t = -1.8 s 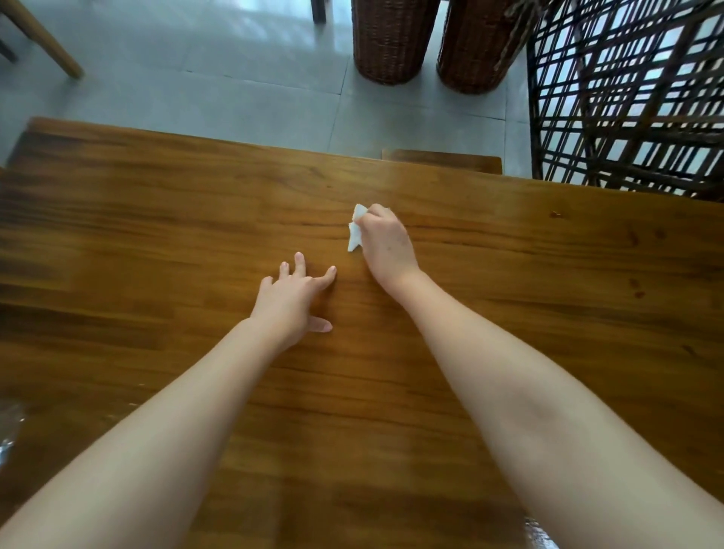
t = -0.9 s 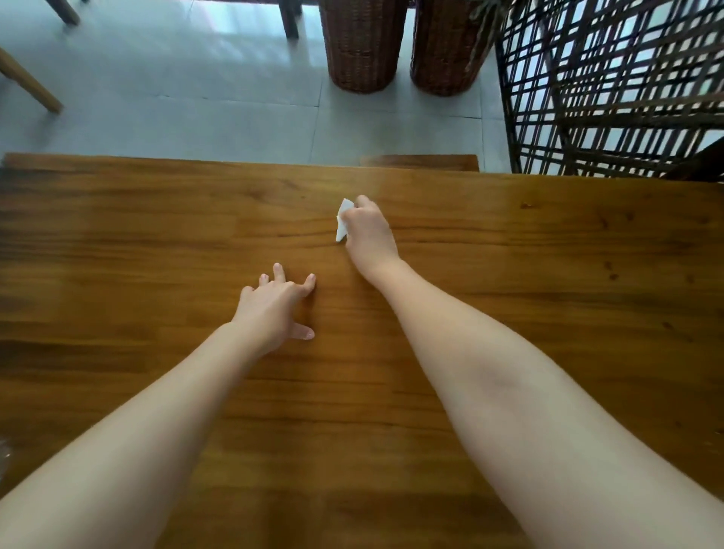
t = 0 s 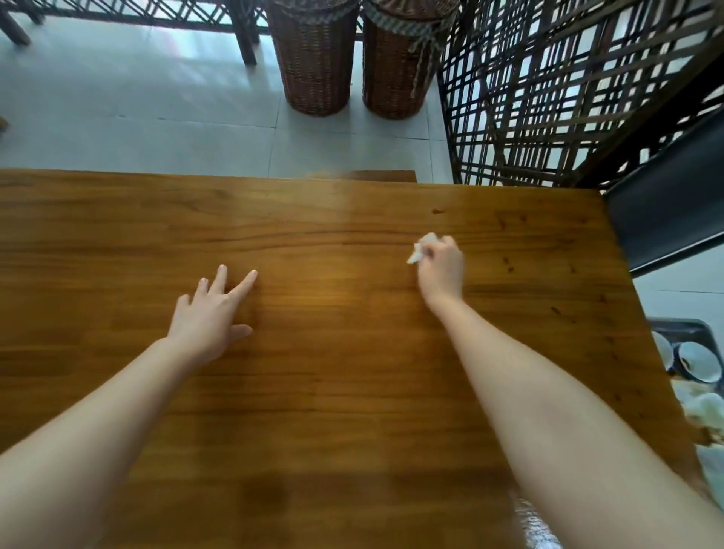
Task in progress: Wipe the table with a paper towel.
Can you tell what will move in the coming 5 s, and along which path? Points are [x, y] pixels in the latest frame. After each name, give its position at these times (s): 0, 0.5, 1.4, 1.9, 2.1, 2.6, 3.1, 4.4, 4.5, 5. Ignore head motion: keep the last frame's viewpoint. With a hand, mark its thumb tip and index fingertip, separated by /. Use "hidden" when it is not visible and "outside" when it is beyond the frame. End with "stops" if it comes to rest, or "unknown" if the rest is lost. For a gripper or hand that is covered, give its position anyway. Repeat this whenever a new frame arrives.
white paper towel: [422, 248] [402, 252] [493, 217] [394, 218] [465, 206] [351, 223] [482, 210] [528, 200] [575, 204] [487, 201]
left hand: [251, 323]/[252, 265] [369, 333]/[360, 278] [369, 334]/[358, 278] [371, 333]/[358, 277] [370, 335]/[358, 278] [370, 335]/[358, 279] [371, 334]/[360, 278] [436, 318]/[445, 265] stops
right hand: [428, 251]/[419, 250] [411, 253]/[405, 257] [493, 221]/[489, 216] [406, 223]/[395, 215] [467, 209]/[462, 206] [364, 233]/[351, 222] [486, 209]/[485, 206] [538, 195]/[531, 197] [583, 200]/[575, 202] [492, 210]/[487, 200]

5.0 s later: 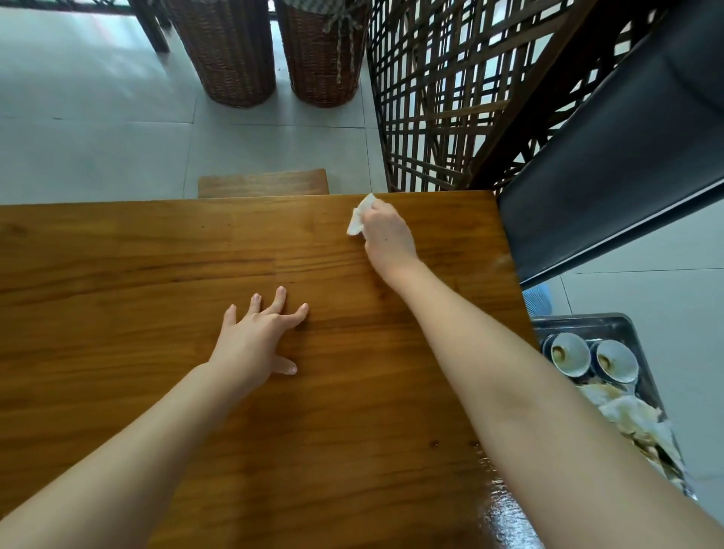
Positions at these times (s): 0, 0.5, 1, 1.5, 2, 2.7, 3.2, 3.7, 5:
white paper towel: [361, 214] [434, 214] [440, 237] [379, 220] [467, 216] [397, 269] [433, 274] [376, 270] [438, 322]
right hand: [366, 224]/[361, 212] [440, 217]/[435, 191] [443, 230]/[443, 226] [388, 225]/[384, 221] [470, 218]/[471, 211] [403, 272]/[400, 261] [444, 278]/[435, 265] [385, 281]/[372, 264] [447, 325]/[439, 319]

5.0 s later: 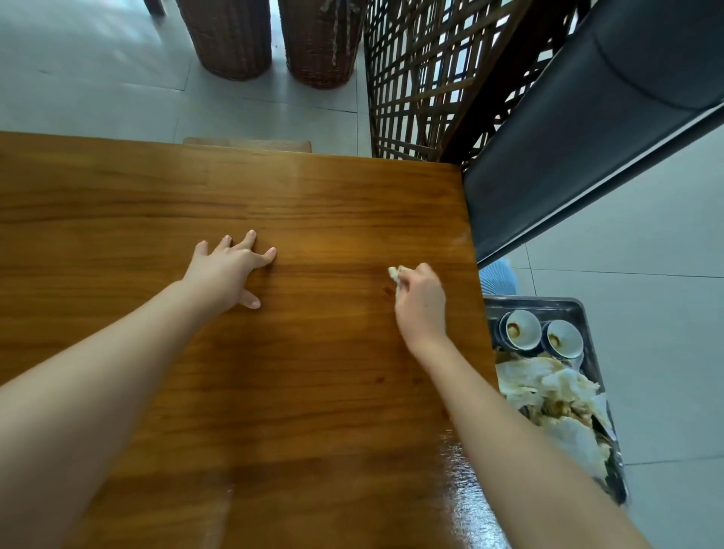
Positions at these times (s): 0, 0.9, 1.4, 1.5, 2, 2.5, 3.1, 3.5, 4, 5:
white paper towel: [396, 275] [357, 325] [392, 345] [356, 370] [417, 352] [448, 375] [447, 401] [408, 444] [446, 455] outside
left hand: [253, 302]/[273, 246] [304, 366]/[309, 305] [288, 394]/[301, 319] [288, 394]/[301, 319] [286, 394]/[300, 319] [287, 396]/[302, 320] [290, 404]/[306, 340] [278, 473]/[288, 405] outside/[264, 480] outside/[271, 536]
right hand: [403, 278]/[398, 273] [370, 336]/[361, 327] [403, 358]/[393, 346] [364, 389]/[356, 374] [426, 361]/[422, 348] [460, 377]/[456, 368] [459, 406]/[454, 399] [416, 460]/[408, 446] [455, 469]/[450, 451] outside

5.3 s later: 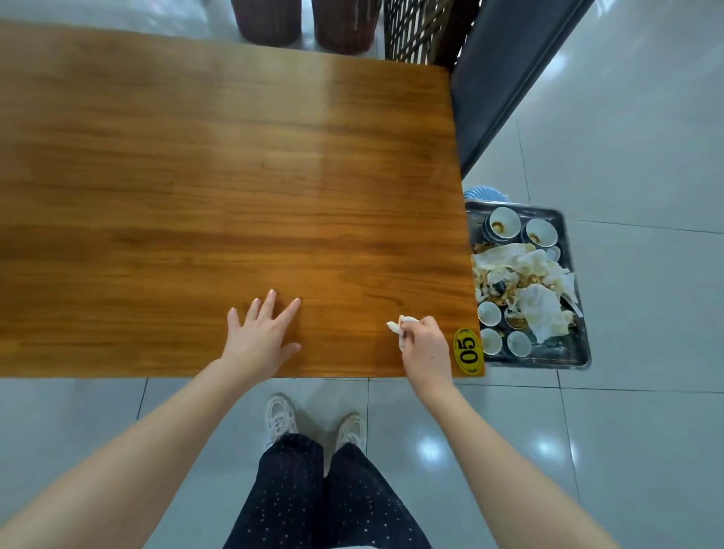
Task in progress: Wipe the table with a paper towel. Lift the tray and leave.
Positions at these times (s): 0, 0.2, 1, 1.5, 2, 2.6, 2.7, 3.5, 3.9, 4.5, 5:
white paper towel: [400, 327] [431, 332] [327, 317] [347, 287] [299, 295] [425, 291] [439, 289] [571, 272] hidden hidden hidden
left hand: [300, 339]/[297, 291] [296, 348]/[290, 300] [268, 345]/[259, 299] [241, 330]/[233, 283] [241, 320]/[233, 271] [328, 308]/[307, 265] [348, 303]/[328, 262] [458, 254]/[448, 229] [518, 256]/[494, 234] [570, 314]/[545, 290] [623, 365]/[590, 344]
right hand: [405, 330]/[401, 328] [439, 334]/[435, 331] [333, 316]/[328, 304] [352, 287]/[348, 277] [310, 302]/[300, 284] [435, 288]/[423, 279] [450, 286]/[436, 277] [586, 274]/[571, 266] [637, 254]/[616, 247] [677, 284]/[652, 277] outside/[706, 274]

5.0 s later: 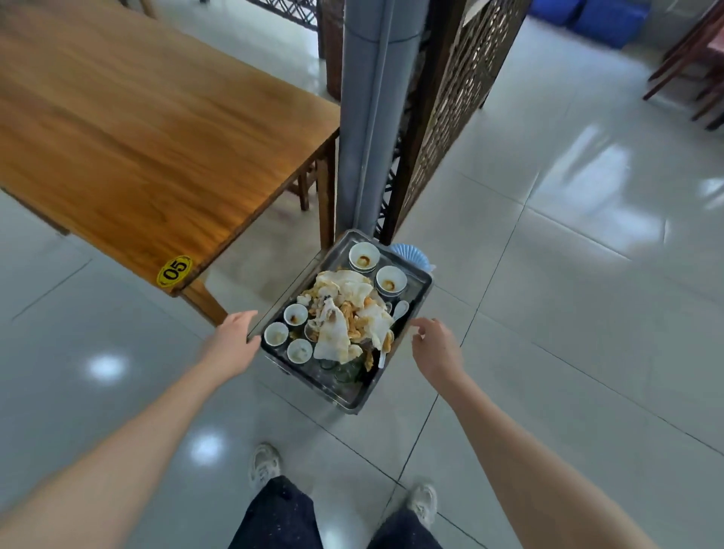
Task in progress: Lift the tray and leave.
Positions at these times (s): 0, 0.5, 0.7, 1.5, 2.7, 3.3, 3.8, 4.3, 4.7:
metal tray of dirty dishes and napkins: [342, 318] [342, 318] [342, 318] [342, 318] [342, 318] [353, 315] [352, 316] [356, 320] [369, 314]
left hand: [257, 334]/[254, 310] [331, 370]/[315, 349] [342, 358]/[326, 339] [333, 336]/[312, 326] [309, 377]/[287, 370] [309, 381]/[288, 367] [307, 385]/[289, 365] [313, 386]/[296, 372] [318, 389]/[296, 373]
right hand: [423, 333]/[412, 322] [504, 326]/[488, 309] [500, 310]/[483, 294] [444, 230]/[427, 228] [397, 252]/[382, 240] [389, 261]/[377, 241] [386, 256]/[377, 240] [387, 254]/[377, 238] [398, 240]/[386, 222]

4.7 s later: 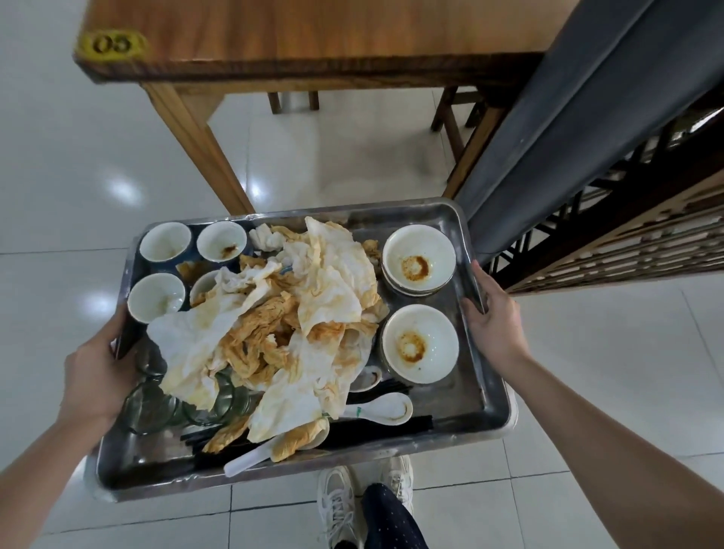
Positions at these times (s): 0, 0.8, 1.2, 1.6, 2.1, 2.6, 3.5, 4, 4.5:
metal tray of dirty dishes and napkins: [303, 343] [327, 333] [618, 330] hidden hidden hidden hidden hidden hidden
left hand: [137, 351]/[138, 307] outside unknown
right hand: [462, 299]/[474, 257] outside unknown

